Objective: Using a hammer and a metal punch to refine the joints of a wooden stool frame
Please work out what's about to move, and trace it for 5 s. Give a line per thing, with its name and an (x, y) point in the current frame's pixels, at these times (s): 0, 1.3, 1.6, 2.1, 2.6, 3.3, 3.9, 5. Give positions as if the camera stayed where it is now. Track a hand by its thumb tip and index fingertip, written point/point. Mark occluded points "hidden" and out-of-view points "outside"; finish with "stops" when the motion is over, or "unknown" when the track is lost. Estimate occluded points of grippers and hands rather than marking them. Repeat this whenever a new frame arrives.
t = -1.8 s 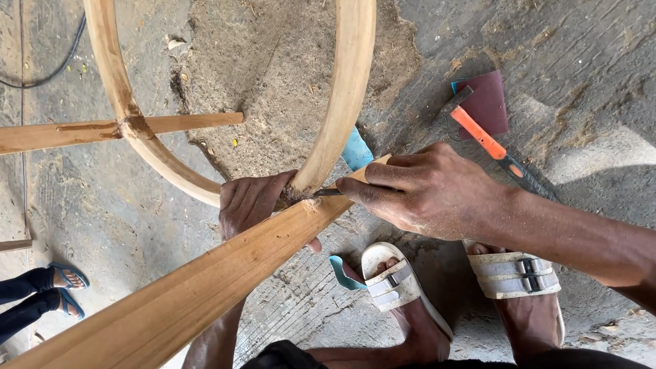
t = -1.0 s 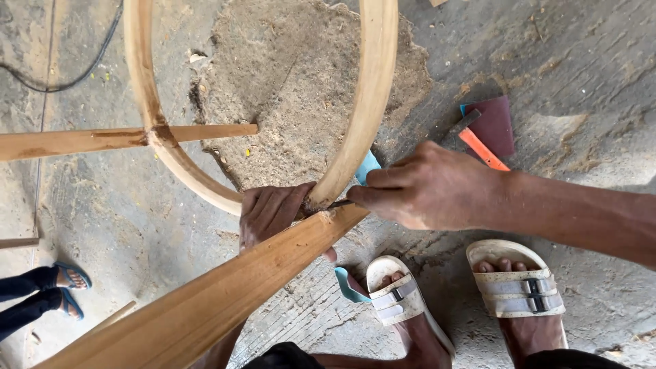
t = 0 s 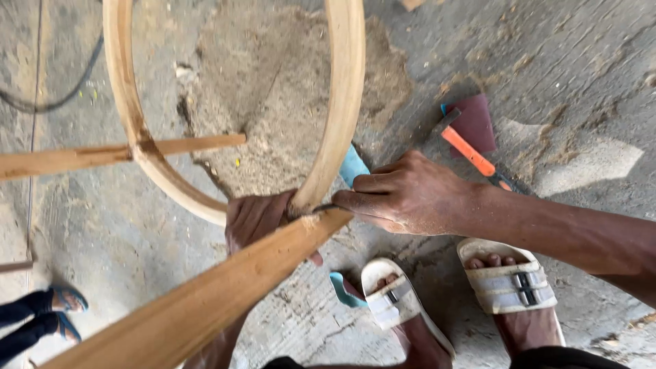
wooden stool frame: (297, 236) (303, 221) (304, 219) (303, 217) (306, 219) (302, 226) (293, 225) (319, 242)
metal punch: (328, 207) (344, 190) (340, 191) (343, 192) (343, 192) (344, 196) (325, 207) (295, 267)
left hand: (326, 234)/(297, 184) (331, 255)/(296, 188) (334, 254)/(296, 187) (332, 253)/(297, 186) (334, 254)/(297, 188) (309, 220)/(297, 187) (319, 202)/(305, 197) (298, 282)/(292, 258)
right hand: (347, 211)/(341, 208) (345, 177)/(381, 185) (341, 178)/(379, 187) (344, 179)/(381, 191) (345, 179)/(375, 197) (352, 181)/(372, 195) (337, 240)/(316, 204) (397, 295)/(402, 273)

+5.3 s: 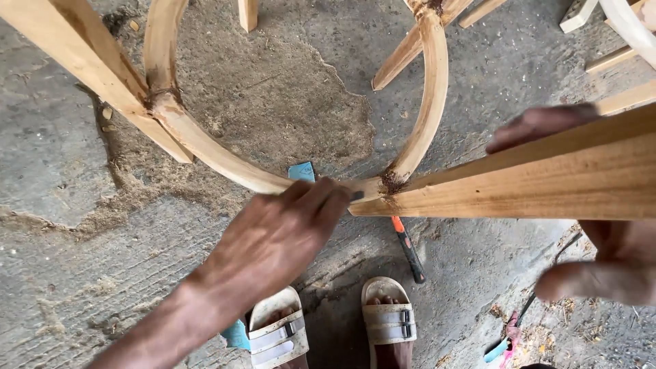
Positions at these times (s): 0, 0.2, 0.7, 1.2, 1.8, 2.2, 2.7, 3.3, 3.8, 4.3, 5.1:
wooden stool frame: (410, 197) (418, 198) (419, 209) (429, 210) (443, 202) (433, 201) (437, 201) (433, 172) (457, 152) (456, 123) (447, 129)
metal punch: (354, 196) (373, 183) (376, 187) (378, 190) (385, 192) (329, 165) (179, 93) hidden hidden (162, 3) (394, 132)
left hand: (305, 197)/(341, 196) (344, 190)/(357, 184) (369, 211)/(356, 203) (366, 203)/(368, 188) (338, 213)/(347, 211) (334, 210)/(348, 206) (334, 207)/(342, 206) unknown
right hand: (546, 288)/(530, 118) (581, 290)/(519, 91) (549, 211)/(466, 150) (525, 191)/(469, 156) (485, 154)/(491, 171) (487, 151)/(491, 164) (504, 155)/(506, 162) (400, 194)/(448, 129) (405, 169)/(407, 129) (617, 116)/(499, 48) (586, 84)/(499, 57)

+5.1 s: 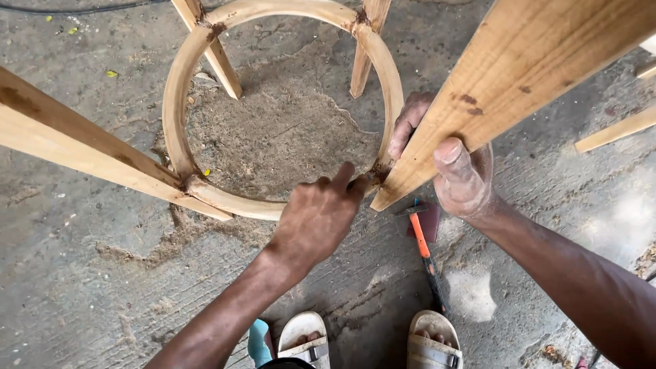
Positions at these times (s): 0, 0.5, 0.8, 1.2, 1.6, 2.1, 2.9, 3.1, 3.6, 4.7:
wooden stool frame: (405, 174) (410, 180) (410, 187) (412, 188) (407, 192) (406, 195) (402, 194) (408, 204) (402, 213) (390, 207)
metal punch: (369, 177) (368, 179) (361, 184) (354, 189) (345, 195) (367, 184) (374, 178) (375, 177) (379, 173) (334, 270)
left hand: (345, 190)/(356, 181) (347, 191)/(356, 179) (351, 190)/(347, 186) (352, 191)/(352, 185) (334, 195)/(339, 194) (334, 199)/(358, 181) (358, 195)/(365, 181) (357, 187)/(359, 177) (371, 192)/(370, 192) (335, 270)/(349, 244)
right hand: (446, 150)/(411, 124) (437, 154)/(397, 149) (436, 148)/(397, 147) (434, 151)/(399, 147) (430, 147)/(408, 136) (429, 151)/(400, 149) (426, 147)/(400, 156) (424, 161)/(395, 164) (436, 160)/(404, 168) (442, 148)/(410, 153)

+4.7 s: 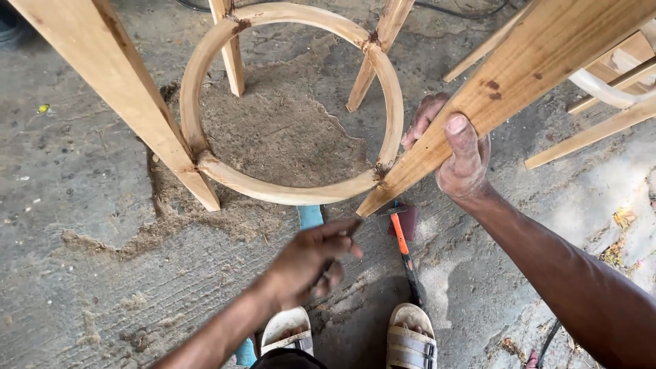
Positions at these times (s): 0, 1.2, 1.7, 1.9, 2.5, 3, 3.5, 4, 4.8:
wooden stool frame: (405, 174) (417, 159) (416, 160) (412, 164) (412, 162) (411, 169) (403, 168) (398, 179) (392, 179)
metal punch: (343, 241) hidden hidden hidden hidden hidden (366, 174) (369, 174) hidden
left hand: (347, 237)/(355, 220) (349, 206)/(366, 190) (357, 194)/(364, 179) (347, 209)/(361, 190) (352, 212)/(368, 194) (351, 197)/(363, 185) (339, 192)/(360, 182) (347, 175)/(354, 186) (356, 184)/(363, 182)

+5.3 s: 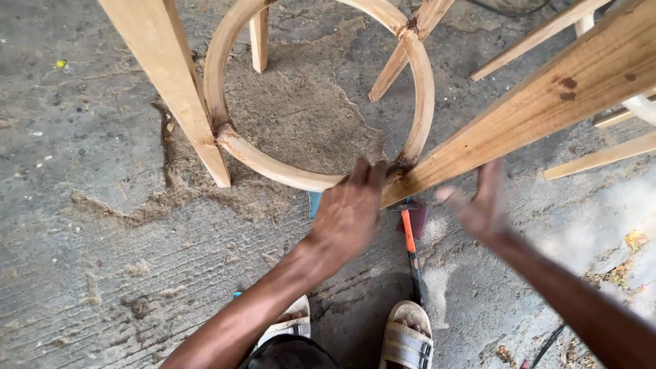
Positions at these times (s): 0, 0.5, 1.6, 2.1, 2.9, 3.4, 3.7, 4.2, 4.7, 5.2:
metal punch: hidden (425, 154) (423, 151) (423, 153) (404, 135) (370, 143) (374, 142) (376, 143) (380, 138) (379, 134)
hammer with orange and black handle: (411, 250) (410, 248) (528, 228) (492, 231) (527, 239) (581, 260) (647, 276) (632, 162) (575, 144) (558, 70)
left hand: (354, 193)/(384, 170) (406, 166)/(420, 154) (419, 156)/(430, 147) (416, 157)/(431, 141) (404, 144)/(409, 135) (376, 134)/(371, 132) (377, 134)/(372, 131) (379, 136)/(373, 132) (384, 129)/(386, 125) (388, 125)/(390, 125)
right hand: (443, 188)/(454, 159) (408, 268)/(417, 246) (515, 257)/(509, 273) (490, 258)/(492, 276) (511, 272)/(506, 283) (560, 289)/(546, 284) (600, 288)/(593, 279) (589, 178)/(571, 166) (498, 142)/(505, 163) (553, 115)/(545, 158)

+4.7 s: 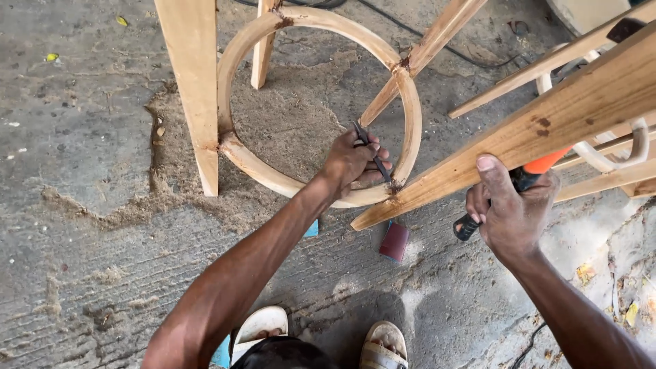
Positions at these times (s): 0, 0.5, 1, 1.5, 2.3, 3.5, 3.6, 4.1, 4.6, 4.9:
hammer with orange and black handle: (543, 162) (527, 106) (427, 88) (425, 82) (438, 102) (446, 96) (444, 95) (443, 89) (439, 100) (445, 84)
left hand: (377, 145)/(379, 142) (381, 143)/(382, 143) (378, 141)/(379, 147) (383, 145)/(382, 152) (390, 147)/(397, 149) (391, 138)/(382, 147) (391, 139)/(383, 148) (387, 142)/(381, 149) (389, 141)/(379, 154) (392, 145)/(381, 156)
right hand: (481, 159)/(486, 178) (522, 143)/(516, 179) (435, 102)/(432, 100) (427, 105)/(425, 104) (420, 113)/(436, 126) (430, 107)/(439, 92) (426, 105)/(435, 97) (433, 98)/(443, 102) (435, 105)/(438, 101) (436, 104)/(436, 99)

